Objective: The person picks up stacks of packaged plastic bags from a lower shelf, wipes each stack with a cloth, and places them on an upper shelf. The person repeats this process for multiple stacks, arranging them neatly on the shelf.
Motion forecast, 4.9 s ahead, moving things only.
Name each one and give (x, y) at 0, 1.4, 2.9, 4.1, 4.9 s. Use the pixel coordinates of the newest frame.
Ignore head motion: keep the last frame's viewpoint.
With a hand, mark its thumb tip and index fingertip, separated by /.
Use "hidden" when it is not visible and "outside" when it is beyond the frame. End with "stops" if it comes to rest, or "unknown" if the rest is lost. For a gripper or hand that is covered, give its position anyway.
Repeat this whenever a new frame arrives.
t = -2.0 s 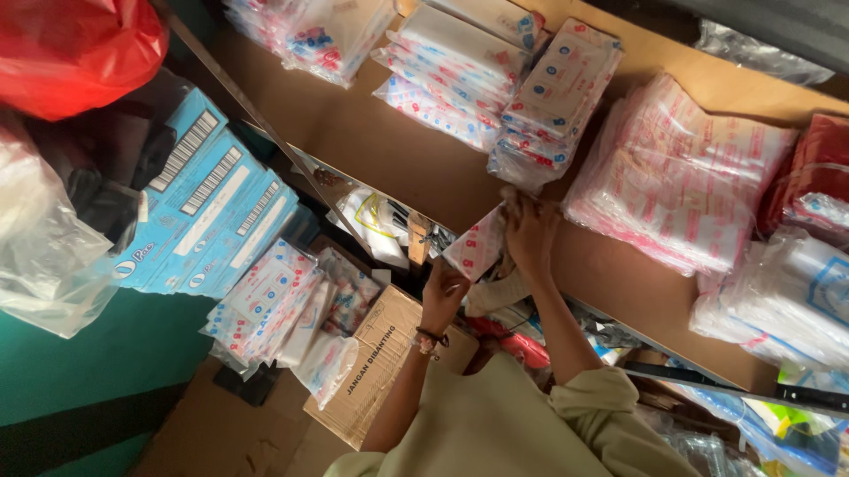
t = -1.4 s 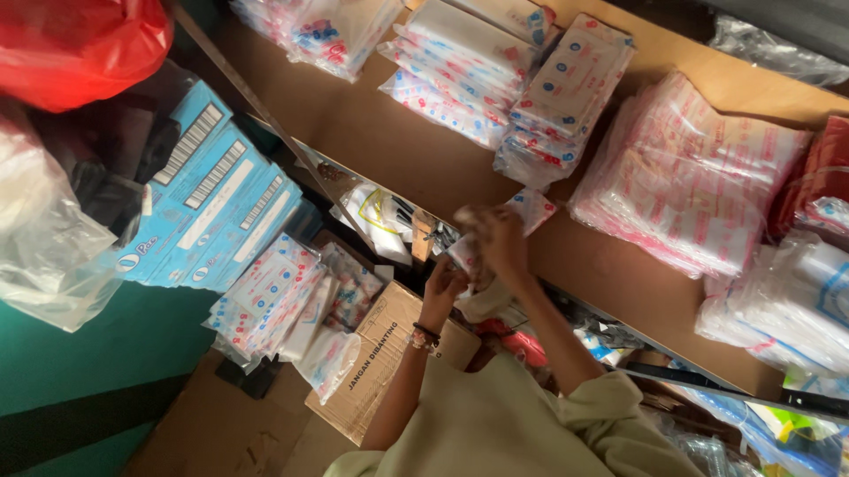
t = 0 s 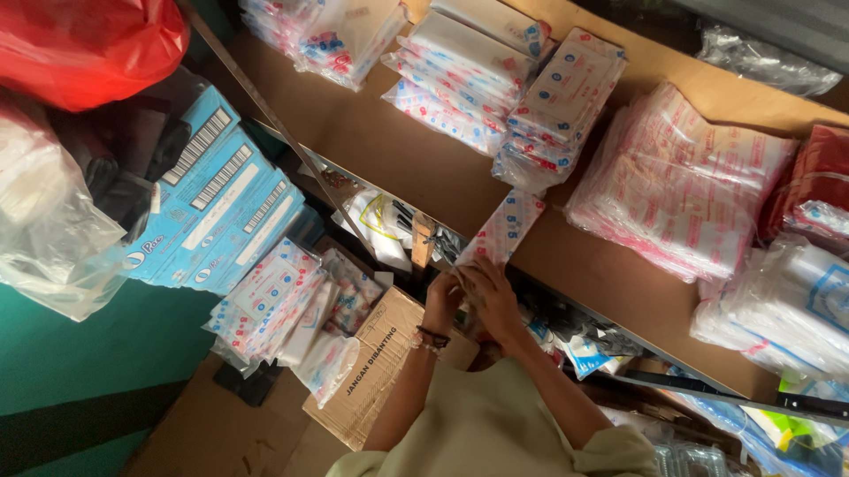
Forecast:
narrow printed pack of plastic bags: (501, 233) (493, 254) (496, 200) (506, 9) (488, 1)
beige checked cloth: (475, 325) (521, 276) (538, 267) stops
left hand: (453, 274)/(465, 273) (464, 282)/(457, 268) (434, 228)/(411, 201) (498, 39)/(503, 31) (491, 22)/(506, 20)
right hand: (472, 291)/(465, 269) (531, 200)/(541, 189) (561, 212)/(548, 198) (537, 26)/(528, 15) (524, 8)/(513, 2)

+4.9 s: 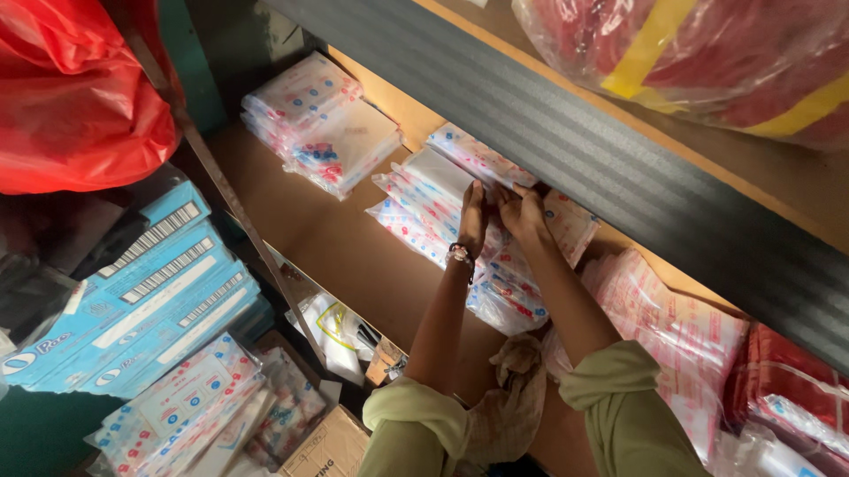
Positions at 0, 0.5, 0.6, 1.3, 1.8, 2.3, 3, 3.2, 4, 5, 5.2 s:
stack of wide red and blue printed bag packs: (179, 404) (179, 404) (179, 404) (179, 404) (179, 404) (179, 404) (179, 404) (179, 404) (182, 399) (222, 441) (226, 444)
left hand: (478, 169)/(490, 167) (494, 181)/(487, 174) (494, 186)/(490, 180) (452, 292)/(440, 267) (378, 404)/(365, 383) (295, 459)/(276, 451) (169, 441)/(130, 449) (150, 444)/(106, 457) (134, 448)/(132, 452) outside outside
right hand: (509, 164)/(499, 156) (500, 173)/(532, 165) (501, 177)/(524, 171) (437, 314)/(435, 270) (376, 437)/(358, 389) outside/(305, 448) (241, 385)/(255, 361) (238, 365)/(257, 346) (232, 358)/(248, 354) (271, 407)/(274, 404) (286, 409)/(287, 404)

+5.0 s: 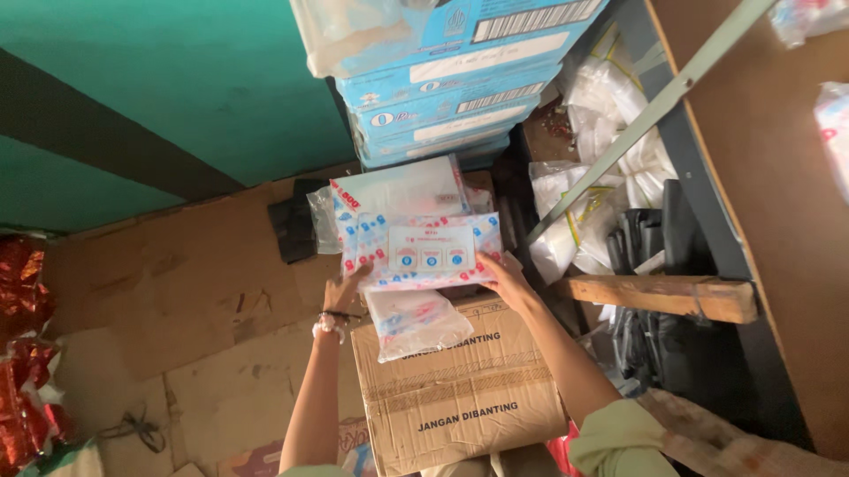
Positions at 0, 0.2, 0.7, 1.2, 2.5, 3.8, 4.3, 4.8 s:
beige checked cloth: (723, 435) (723, 435) (723, 435) (723, 435) (723, 435) outside outside (752, 342)
stack of wide red and blue printed bag packs: (422, 250) (430, 259) (493, 287) (715, 359) outside outside outside outside
left hand: (370, 263)/(364, 270) (371, 276)/(366, 272) (400, 291)/(392, 281) (509, 296)/(498, 269) (777, 321)/(741, 297) (756, 302)/(732, 273) (737, 255)/(724, 255) (750, 276)/(734, 267)
right hand: (477, 251)/(470, 248) (494, 265)/(487, 258) (565, 306)/(557, 292) (706, 363)/(699, 339) outside outside (785, 313)/(822, 279) (683, 385)/(677, 356)

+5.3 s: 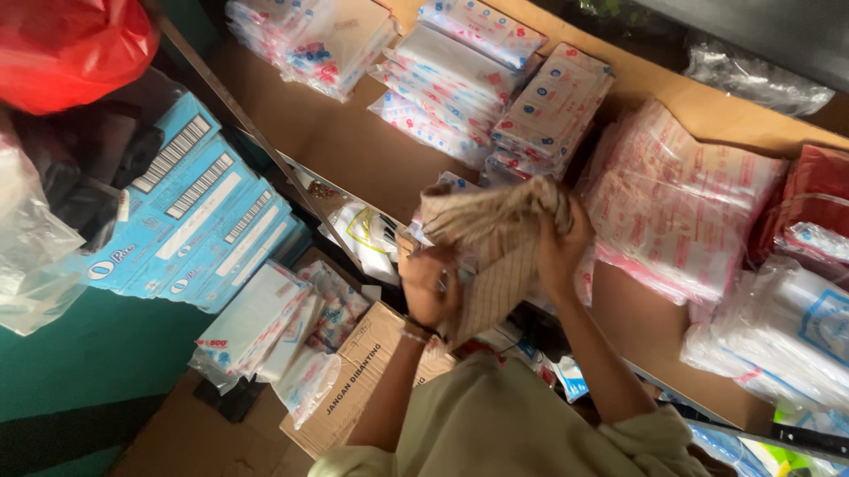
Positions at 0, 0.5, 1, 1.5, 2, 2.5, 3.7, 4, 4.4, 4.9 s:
beige checked cloth: (494, 252) (422, 245) (410, 233) (423, 209) (419, 226) (415, 234) (501, 242) (511, 257) (593, 320) (561, 305)
stack of wide red and blue printed bag packs: (464, 212) (464, 212) (464, 212) (517, 225) (516, 217) (505, 223) (516, 239) (521, 230) (531, 232) (516, 245)
left hand: (450, 266)/(453, 252) (464, 275)/(459, 263) (424, 228)/(403, 197) (448, 176)/(457, 149) (418, 220)/(417, 201) (440, 271)/(436, 249) (468, 257)/(472, 236) (470, 254)/(471, 235) (461, 214)/(449, 204) (445, 222)/(423, 213)
right hand: (542, 211)/(551, 191) (439, 246)/(419, 239) (471, 225)/(466, 200) (463, 269)/(466, 221) (463, 259)/(465, 223) (464, 258)/(465, 219) (493, 229)/(503, 203) (498, 282)/(501, 251) (617, 289)/(642, 280) (557, 285)/(589, 265)

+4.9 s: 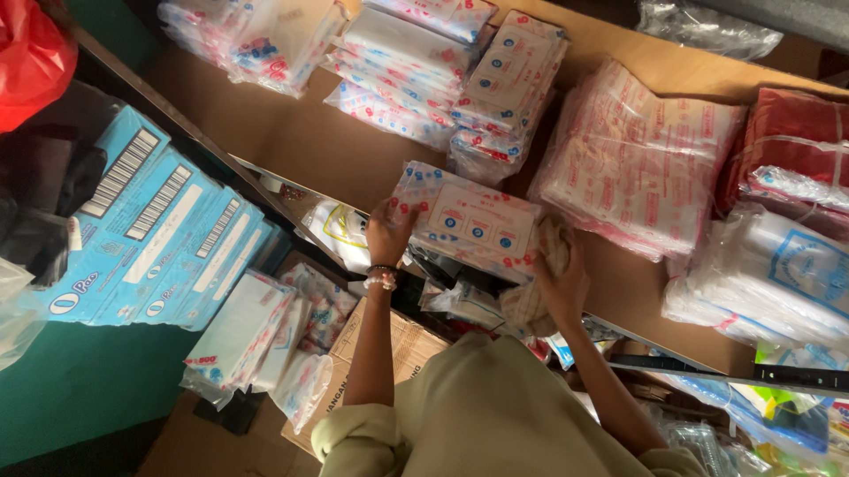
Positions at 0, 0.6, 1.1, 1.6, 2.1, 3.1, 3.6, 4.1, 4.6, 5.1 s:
beige checked cloth: (541, 276) (536, 245) (522, 251) (525, 291) (489, 250) (609, 308) (563, 303) (598, 286) (496, 236) (471, 236)
stack of wide red and blue printed bag packs: (470, 223) (456, 215) (453, 220) (454, 248) (450, 253) (462, 260) (458, 252) (466, 256) (455, 255) (450, 248)
left hand: (418, 207)/(395, 201) (441, 229)/(404, 234) (459, 221)/(428, 235) (438, 248)/(428, 236) (427, 251)/(426, 235) (426, 242)/(429, 230) (427, 242)/(423, 233) (447, 242)/(430, 230) stops
right hand: (536, 257)/(565, 233) (508, 197)/(506, 161) (467, 207)/(483, 162) (508, 251)/(513, 216) (460, 169)/(470, 134) (630, 301)/(640, 301) (522, 339)/(526, 315) (604, 279)/(622, 256) (424, 186)/(420, 164) (377, 189)/(392, 177)

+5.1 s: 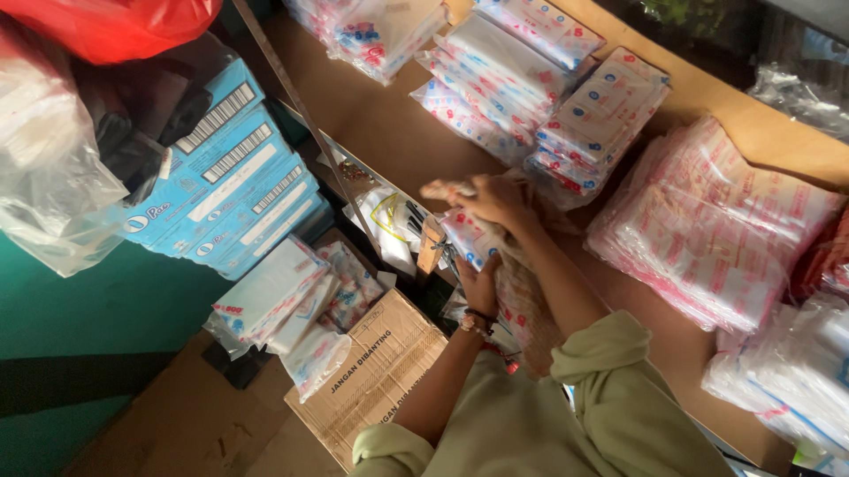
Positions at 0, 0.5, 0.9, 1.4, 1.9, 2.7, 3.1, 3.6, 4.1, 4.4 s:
beige checked cloth: (520, 258) (558, 294) (643, 316) (633, 318) (642, 316) stops
stack of wide red and blue printed bag packs: (494, 265) (509, 275) (518, 279) (517, 276) (518, 276) (481, 184) stops
left hand: (497, 257)/(470, 242) (499, 256)/(477, 244) (498, 254)/(474, 243) (496, 253)/(476, 246) (518, 299)/(504, 283) (504, 223)/(471, 205) (493, 258)/(471, 235) (439, 233)/(433, 221) (405, 157)/(401, 153) (400, 128)/(398, 125)
right hand: (441, 192)/(457, 183) (533, 234)/(541, 213) (665, 309)/(675, 305) (603, 303)/(609, 283) (562, 280)/(567, 305) (543, 194)/(543, 190) (552, 196)/(567, 197) (502, 225)/(502, 213) (431, 136)/(429, 124) (411, 75)/(412, 79)

